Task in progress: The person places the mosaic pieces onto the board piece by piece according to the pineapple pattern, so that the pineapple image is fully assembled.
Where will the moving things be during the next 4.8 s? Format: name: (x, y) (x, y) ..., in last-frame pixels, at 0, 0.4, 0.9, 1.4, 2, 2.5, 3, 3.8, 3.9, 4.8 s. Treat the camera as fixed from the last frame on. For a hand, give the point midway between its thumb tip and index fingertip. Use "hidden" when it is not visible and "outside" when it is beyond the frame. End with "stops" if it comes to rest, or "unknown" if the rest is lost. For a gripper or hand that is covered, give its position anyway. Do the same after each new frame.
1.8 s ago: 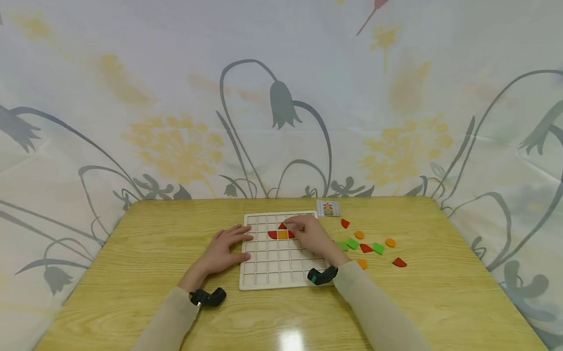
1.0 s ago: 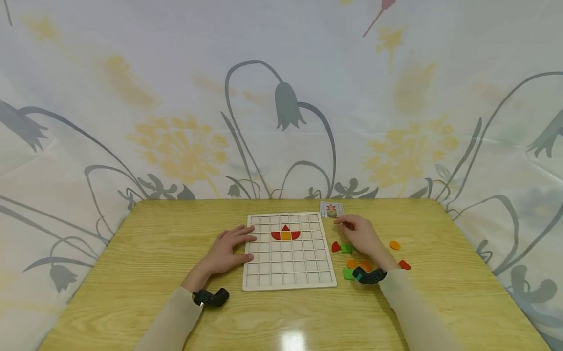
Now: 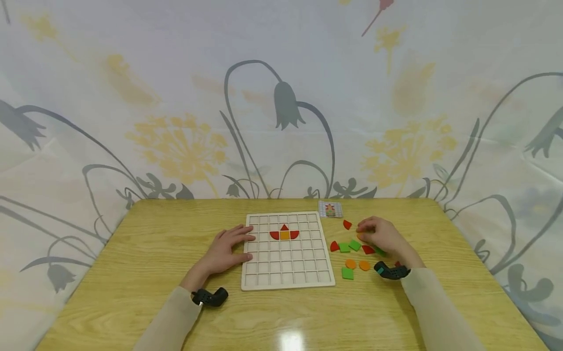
orange round mosaic piece: (361, 235) (362, 232) (331, 229) (290, 244) stops
right hand: (359, 232) (360, 229) (329, 227) (290, 243) (286, 247) (297, 238) (336, 222) (350, 222) stops

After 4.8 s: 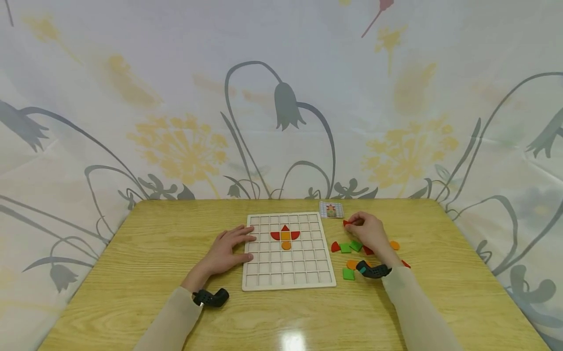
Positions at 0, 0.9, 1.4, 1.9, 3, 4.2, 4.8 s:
red quarter-circle mosaic piece: (346, 223) (322, 231) (301, 242) (295, 244) stops
right hand: (349, 223) (320, 231) (301, 240) (297, 241) (303, 237) (334, 242) (336, 243)

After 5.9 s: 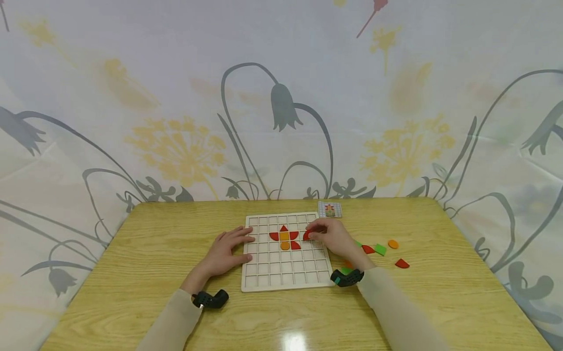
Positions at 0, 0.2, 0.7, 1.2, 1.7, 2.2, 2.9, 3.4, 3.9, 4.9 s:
red quarter-circle mosaic piece: (307, 236) (295, 236) (276, 243) stops
right hand: (309, 232) (298, 233) (280, 238) (277, 241) (278, 243) (279, 239) (318, 231) (349, 237) (346, 245) (345, 241)

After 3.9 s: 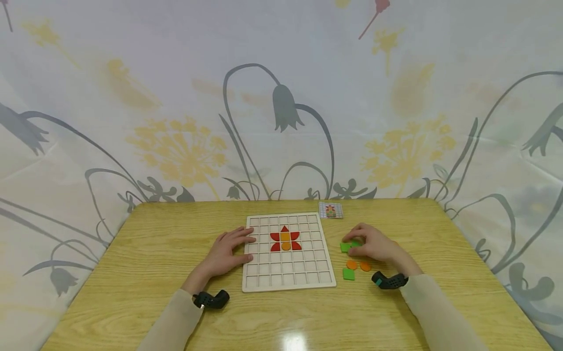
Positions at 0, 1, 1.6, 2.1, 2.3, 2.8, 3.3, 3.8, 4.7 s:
green square mosaic piece: (346, 247) (346, 243) (343, 234) (319, 240) (304, 248) (288, 260) stops
right hand: (347, 246) (346, 242) (345, 231) (321, 242) (307, 250) (292, 261) (289, 260) (289, 259) (292, 253)

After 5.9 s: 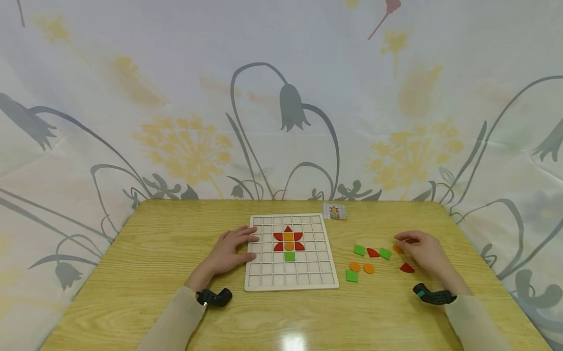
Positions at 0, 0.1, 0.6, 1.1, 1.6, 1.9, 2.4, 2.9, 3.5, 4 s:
orange round mosaic piece: (398, 249) (398, 249) (398, 246) (403, 242) (391, 236) (372, 235) (322, 244) (304, 254) stops
right hand: (395, 240) (397, 242) (397, 246) (400, 239) (389, 235) (370, 235) (323, 244) (305, 255) stops

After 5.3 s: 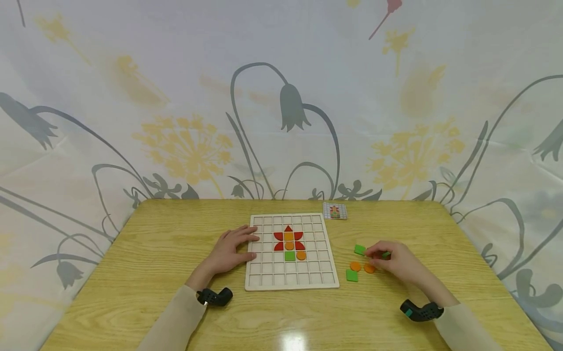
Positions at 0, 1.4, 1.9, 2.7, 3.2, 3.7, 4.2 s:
orange round mosaic piece: (369, 268) (369, 269) (372, 265) (339, 256) (300, 256) (281, 256) (279, 257)
right hand: (367, 256) (369, 267) (371, 263) (337, 256) (301, 256) (282, 256) (281, 259)

